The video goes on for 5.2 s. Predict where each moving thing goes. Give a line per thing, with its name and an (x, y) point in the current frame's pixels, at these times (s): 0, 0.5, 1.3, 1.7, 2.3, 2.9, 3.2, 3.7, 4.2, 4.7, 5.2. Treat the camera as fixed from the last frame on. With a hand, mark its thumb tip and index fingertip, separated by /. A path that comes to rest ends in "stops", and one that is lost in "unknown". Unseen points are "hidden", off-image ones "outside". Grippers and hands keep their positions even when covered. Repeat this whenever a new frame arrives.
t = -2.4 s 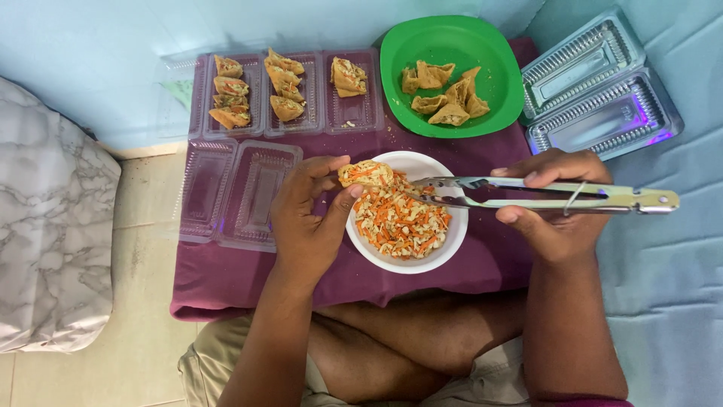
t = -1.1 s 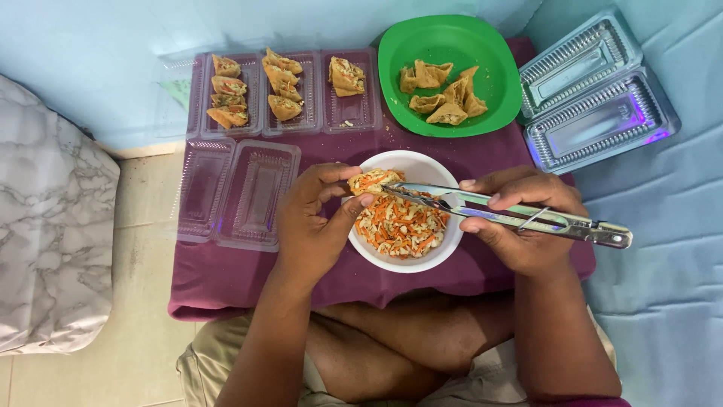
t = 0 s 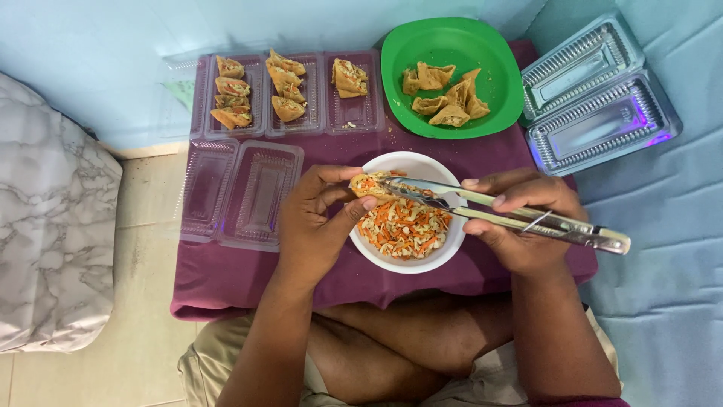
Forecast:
metal tongs: (504, 213) (507, 224) (514, 219) (499, 226) (509, 234) (500, 236) (503, 235) (507, 226) (513, 202) (518, 179) (528, 173)
right hand: (466, 224)/(504, 211) (463, 231)/(497, 224) (477, 239)/(519, 210) (459, 237)/(494, 227) (461, 249)/(504, 221) (451, 253)/(487, 229) (453, 248)/(493, 225) (463, 242)/(502, 220) (480, 217)/(522, 196) (515, 188)/(540, 171) (513, 182)/(545, 161)

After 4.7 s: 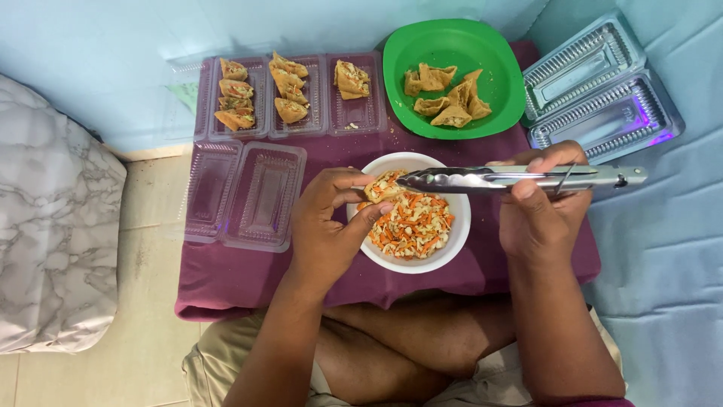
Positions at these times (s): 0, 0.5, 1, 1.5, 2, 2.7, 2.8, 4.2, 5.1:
metal tongs: (520, 179) (530, 172) (546, 165) (519, 177) (522, 178) (496, 191) (481, 196) (498, 209) (470, 229)
stuffed fried tofu pocket: (386, 187) (383, 182) (380, 180) (383, 184) (382, 185) (369, 177) (371, 178) (360, 170) (360, 171)
left hand: (387, 209)/(367, 181) (382, 208)/(359, 179) (373, 204)/(355, 174) (375, 204)/(361, 172) (377, 200)/(366, 172) (362, 200)/(345, 168) (368, 196)/(350, 170) (361, 188)/(341, 161) (362, 188)/(341, 163)
right hand: (517, 187)/(543, 170) (515, 181)/(547, 160) (534, 176)/(566, 150) (504, 196)/(530, 160) (500, 187)/(529, 172) (465, 217)/(481, 186) (446, 223)/(463, 191) (447, 229)/(475, 204) (433, 240)/(447, 227)

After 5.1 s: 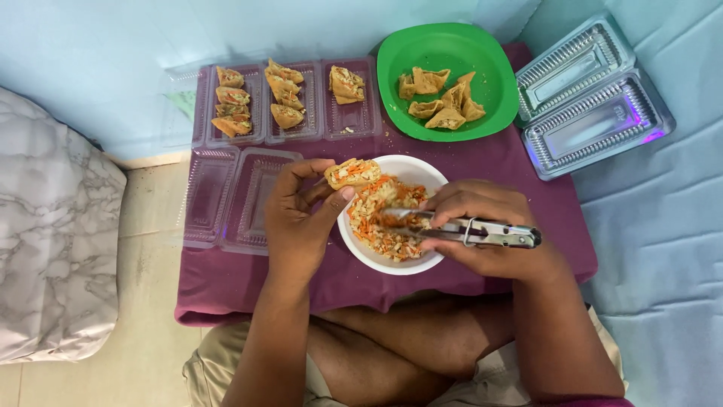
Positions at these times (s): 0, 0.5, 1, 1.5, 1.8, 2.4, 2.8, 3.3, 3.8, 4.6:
metal tongs: (461, 228) (455, 238) (470, 223) (468, 216) (474, 234) (451, 225) (464, 211) (531, 180) (511, 181) (473, 175)
stuffed fried tofu pocket: (352, 174) (354, 174) (354, 175) (352, 174) (352, 174) (351, 174) (351, 174) (368, 182) (383, 191) (380, 190)
left hand: (355, 191)/(334, 166) (354, 192)/(335, 166) (355, 191)/(335, 165) (353, 191)/(333, 165) (354, 191)/(333, 164) (352, 189)/(332, 164) (353, 190)/(331, 164) (362, 204)/(344, 174) (379, 212)/(365, 183) (377, 210)/(362, 183)
right hand: (425, 240)/(438, 227) (423, 252)/(436, 239) (432, 232)/(449, 220) (431, 225)/(448, 211) (435, 250)/(451, 238) (417, 239)/(428, 220) (432, 222)/(446, 214) (511, 199)/(539, 172) (490, 202)/(521, 175) (469, 169)/(488, 164)

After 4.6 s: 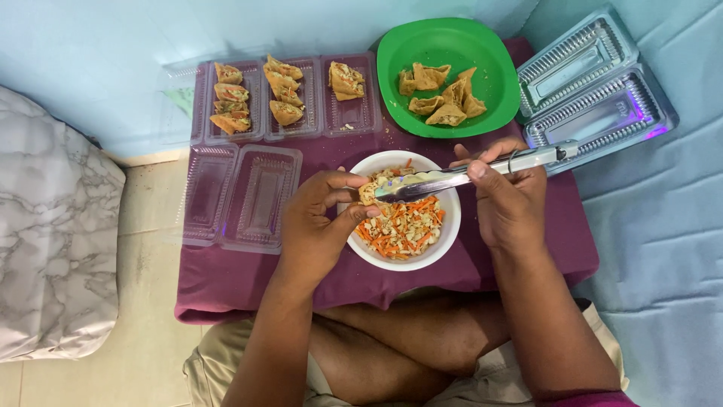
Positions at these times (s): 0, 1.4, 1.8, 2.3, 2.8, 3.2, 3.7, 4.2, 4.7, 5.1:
metal tongs: (474, 173) (523, 164) (512, 175) (515, 175) (511, 176) (522, 175) (494, 179) (495, 186) (479, 208) (467, 220)
stuffed fried tofu pocket: (381, 188) (377, 186) (375, 186) (377, 186) (378, 187) (371, 180) (360, 174) stops
left hand: (377, 208)/(362, 181) (370, 204)/(354, 177) (372, 203)/(355, 177) (374, 204)/(357, 177) (374, 205)/(358, 179) (367, 199)/(347, 175) (359, 189)/(336, 167) stops
right hand: (470, 166)/(489, 161) (515, 162)/(537, 154) (492, 183)/(519, 169) (490, 184)/(519, 171) (487, 181)/(516, 172) (499, 179)/(529, 171) (451, 191)/(478, 184) (448, 210)/(473, 186) (439, 230)/(457, 212) (433, 236)/(448, 225)

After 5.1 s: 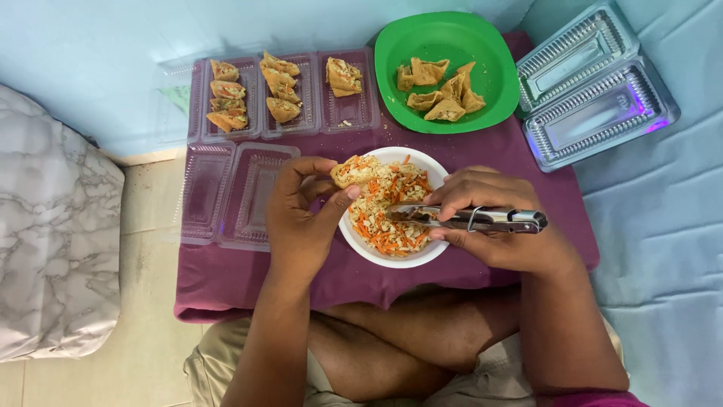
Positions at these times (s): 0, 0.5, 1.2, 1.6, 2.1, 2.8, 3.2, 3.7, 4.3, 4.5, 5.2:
metal tongs: (465, 217) (465, 220) (473, 217) (479, 196) (505, 192) (466, 215) (460, 228) (480, 217) (475, 206) (497, 214) (471, 208)
right hand: (431, 233)/(447, 222) (429, 232)/(444, 222) (432, 227)/(454, 225) (437, 213)/(459, 201) (465, 222)/(488, 186) (432, 233)/(449, 218) (423, 246)/(441, 232) (435, 224)/(455, 219) (439, 225)/(454, 212) (462, 241)/(475, 220) (434, 230)/(452, 208)

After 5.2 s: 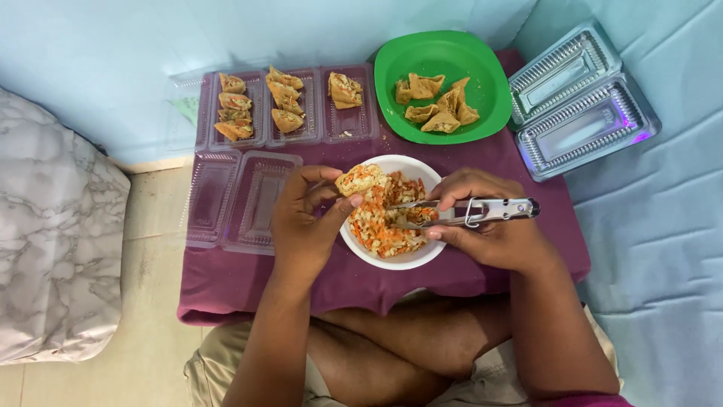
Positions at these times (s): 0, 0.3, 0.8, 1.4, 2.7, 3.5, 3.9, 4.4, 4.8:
metal tongs: (463, 211) (495, 194) (477, 197) (465, 206) (515, 179) (491, 171) (468, 179) (504, 169) (489, 174)
stuffed fried tofu pocket: (360, 180) (358, 179) (355, 178) (354, 178) (372, 189) stops
left hand: (360, 199)/(339, 177) (359, 198)/(338, 177) (355, 195)/(332, 176) (355, 196)/(334, 175) (368, 208)/(352, 184) (372, 206)/(356, 184) (373, 206)/(356, 184) (368, 204)/(351, 184) (373, 207)/(356, 185)
right hand: (428, 232)/(445, 211) (456, 218)/(475, 192) (437, 220)/(456, 201) (427, 222)/(444, 210) (501, 191)/(526, 170) (495, 170)/(511, 164) (459, 178)/(480, 171) (501, 171)/(522, 162) (484, 178)/(505, 167)

